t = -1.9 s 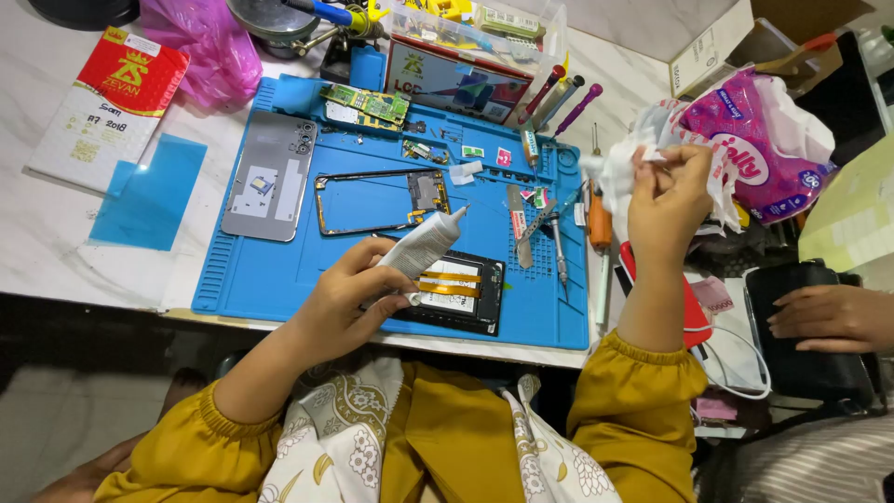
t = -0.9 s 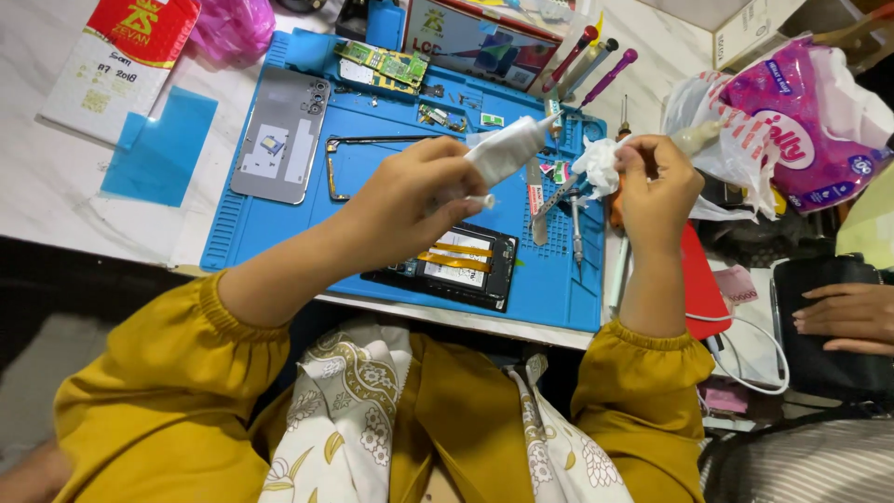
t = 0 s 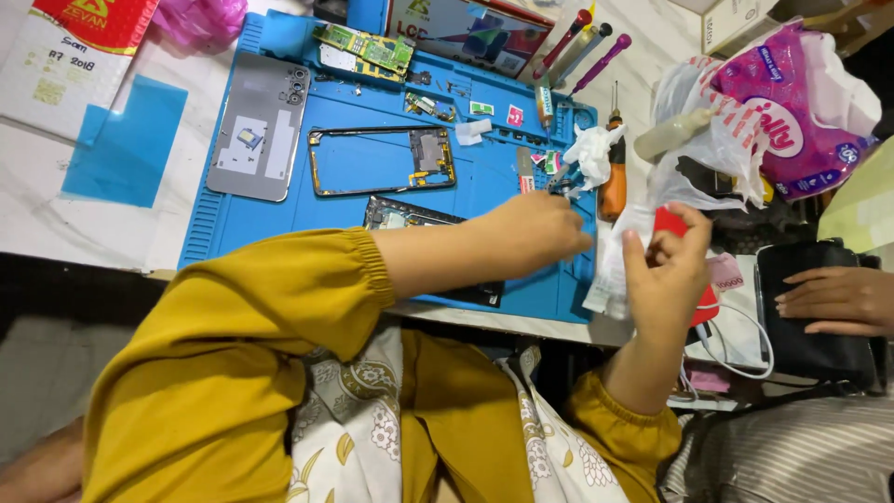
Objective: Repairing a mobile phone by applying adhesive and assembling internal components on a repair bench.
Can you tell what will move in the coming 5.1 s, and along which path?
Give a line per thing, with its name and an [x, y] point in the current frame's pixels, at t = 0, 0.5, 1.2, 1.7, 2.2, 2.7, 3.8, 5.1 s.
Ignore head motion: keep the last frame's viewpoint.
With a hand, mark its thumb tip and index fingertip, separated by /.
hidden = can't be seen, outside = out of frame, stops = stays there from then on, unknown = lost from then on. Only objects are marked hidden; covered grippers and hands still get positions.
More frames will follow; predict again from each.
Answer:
white glue tube: [619, 263] [606, 283] [606, 283] [606, 283] [606, 283] [606, 283] hidden hidden
black phone mid-frame: [381, 159] [381, 159] [379, 167] [479, 202] [580, 246] [589, 243] [577, 241] [562, 233]
left hand: [565, 249]/[570, 247] [536, 223]/[540, 232] [348, 182]/[349, 194] [414, 230]/[418, 237] [494, 269]/[500, 276] [575, 268]/[565, 279] [563, 269]/[558, 271] [532, 276]/[534, 269]
right hand: [631, 234]/[676, 206] [615, 235]/[647, 208] [592, 233]/[609, 221] [506, 263]/[556, 192] [497, 280]/[531, 180] [507, 231]/[544, 180] [494, 229]/[509, 186] [466, 268]/[511, 192]

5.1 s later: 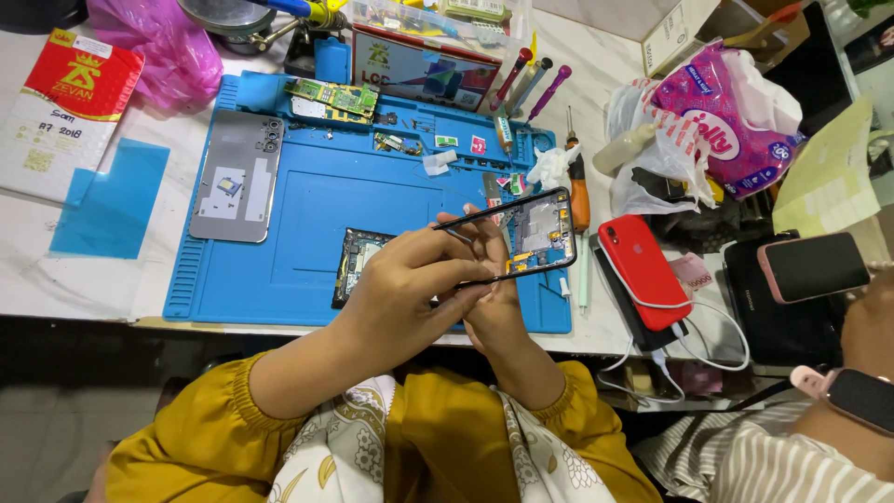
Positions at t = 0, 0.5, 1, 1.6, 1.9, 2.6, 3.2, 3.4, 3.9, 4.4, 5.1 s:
black phone mid-frame: [503, 239] [503, 238] [499, 240] [499, 241] [498, 243] [512, 268] [507, 262] [505, 256] [505, 255] [499, 247] [502, 247]
left hand: [489, 283]/[489, 277] [488, 279]/[486, 278] [481, 278]/[480, 279] [480, 279]/[483, 278] [489, 288]/[487, 278] [492, 308]/[490, 310] [496, 304]/[501, 301] [487, 297]/[503, 292] [498, 293]/[504, 289] [489, 285]/[490, 285] [493, 289]/[496, 286]
right hand: [436, 286]/[473, 212] [432, 286]/[473, 209] [435, 281]/[475, 213] [428, 288]/[474, 211] [432, 291]/[470, 212] [478, 295]/[492, 209] [496, 282]/[485, 213] [486, 273]/[484, 209] [476, 268]/[485, 206] [444, 285]/[474, 209] [454, 287]/[478, 212]

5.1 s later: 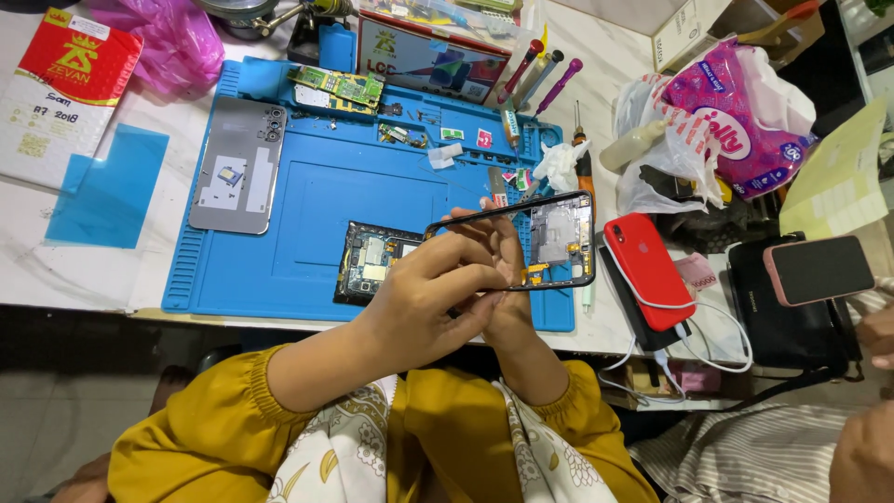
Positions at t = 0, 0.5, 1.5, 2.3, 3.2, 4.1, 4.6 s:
black phone mid-frame: [510, 245] [506, 242] [511, 243] [511, 229] [456, 206] [456, 207] [445, 216]
left hand: [502, 287]/[505, 285] [505, 287]/[494, 281] [496, 279]/[492, 279] [491, 281]/[484, 260] [441, 255]/[431, 205] [445, 260]/[431, 213] [431, 264]/[413, 209]
right hand: [460, 284]/[485, 207] [439, 290]/[483, 204] [464, 246]/[486, 200] [452, 286]/[499, 196] [446, 277]/[488, 183] [448, 275]/[488, 181] [446, 267]/[491, 183]

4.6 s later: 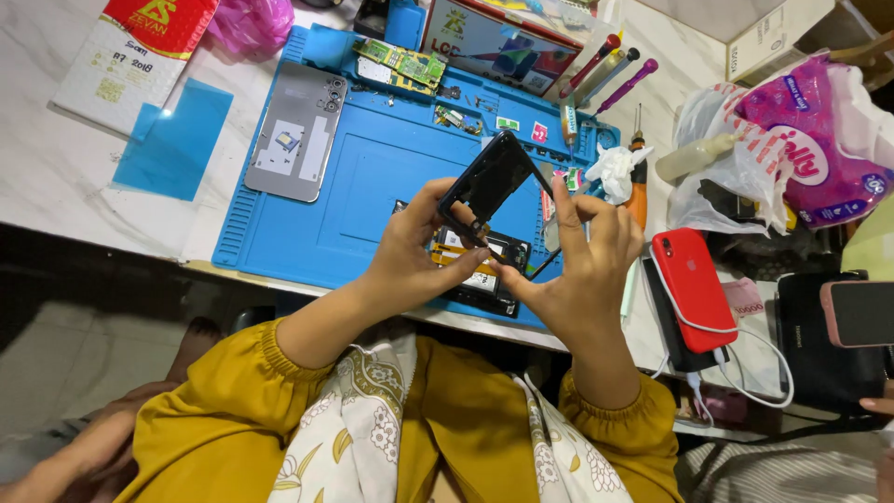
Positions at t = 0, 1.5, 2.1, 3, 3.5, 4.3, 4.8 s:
black phone mid-frame: [503, 207] [599, 223] [634, 228] [657, 228] stops
left hand: [482, 253]/[473, 195] [350, 226]/[354, 216] [484, 287]/[498, 262] [525, 247]/[547, 249] [532, 235]/[531, 253] [544, 234]/[539, 251] [547, 240]/[539, 251]
right hand: [494, 258]/[557, 179] [584, 277]/[639, 215] [613, 279]/[675, 222] [659, 283]/[701, 232] stops

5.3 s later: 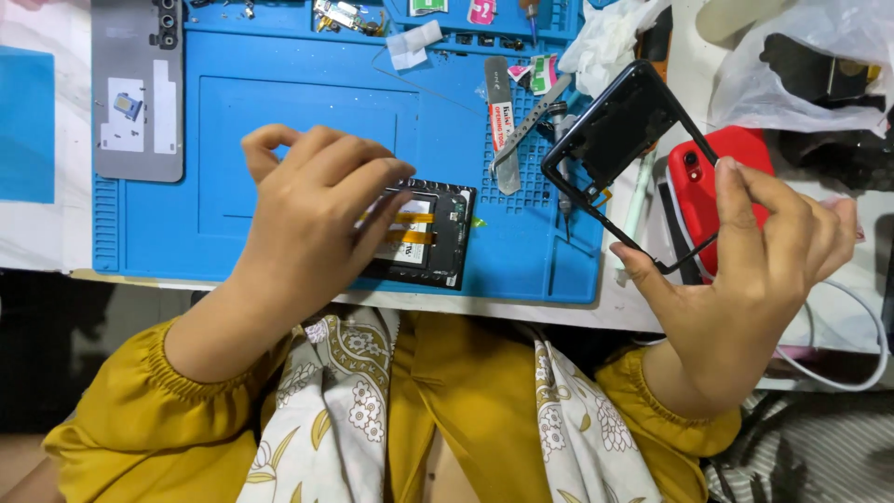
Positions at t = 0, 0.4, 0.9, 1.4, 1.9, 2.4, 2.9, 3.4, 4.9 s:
black phone mid-frame: [637, 169] [618, 174] [621, 178] [605, 178] [382, 237] [335, 229] [331, 235] [330, 235] [344, 230]
left hand: [408, 182]/[404, 179] [407, 231]/[421, 230] [446, 237]/[457, 221] [420, 240]/[460, 216] [297, 289]/[271, 207] [292, 280]/[260, 189] [299, 274]/[270, 178] [295, 276]/[267, 176] [292, 269]/[271, 179]
right hand: [616, 259]/[719, 164] [588, 258]/[704, 168] [588, 256]/[703, 174] [578, 253]/[686, 169] [426, 285]/[442, 196] [381, 280]/[384, 177] [373, 279]/[376, 177] [402, 283]/[415, 179] [455, 228]/[471, 175]

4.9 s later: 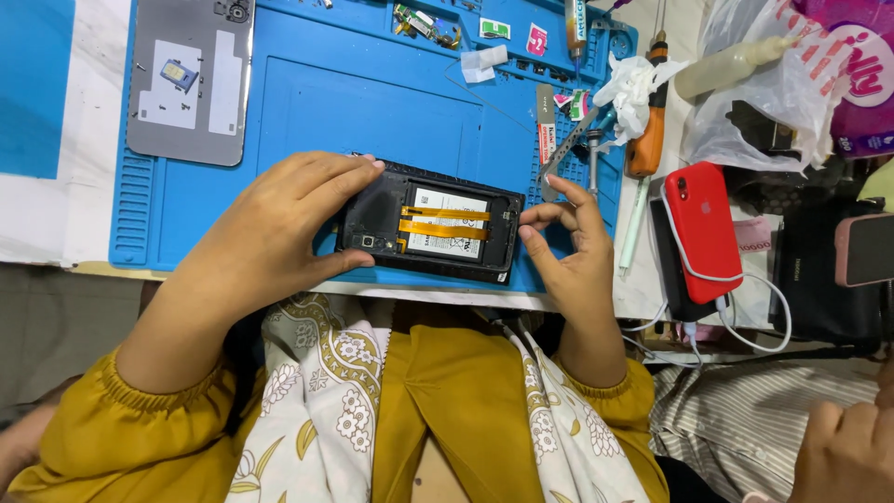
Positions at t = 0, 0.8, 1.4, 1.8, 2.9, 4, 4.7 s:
opened phone body with battery and orange flex cables: [427, 224] [427, 224] [427, 224] [427, 224] [427, 224] [427, 224] [439, 201]
left hand: [374, 261]/[377, 169] [370, 259]/[381, 171] [370, 259]/[378, 168] [370, 259]/[377, 168] [371, 272]/[386, 168] [378, 267]/[384, 171] [396, 241]/[373, 183]
right hand: [525, 226]/[549, 180] [509, 228]/[526, 196] [508, 228]/[516, 204] [493, 255]/[512, 200] [478, 265]/[462, 254] [442, 276]/[448, 241] [469, 241]/[472, 215]

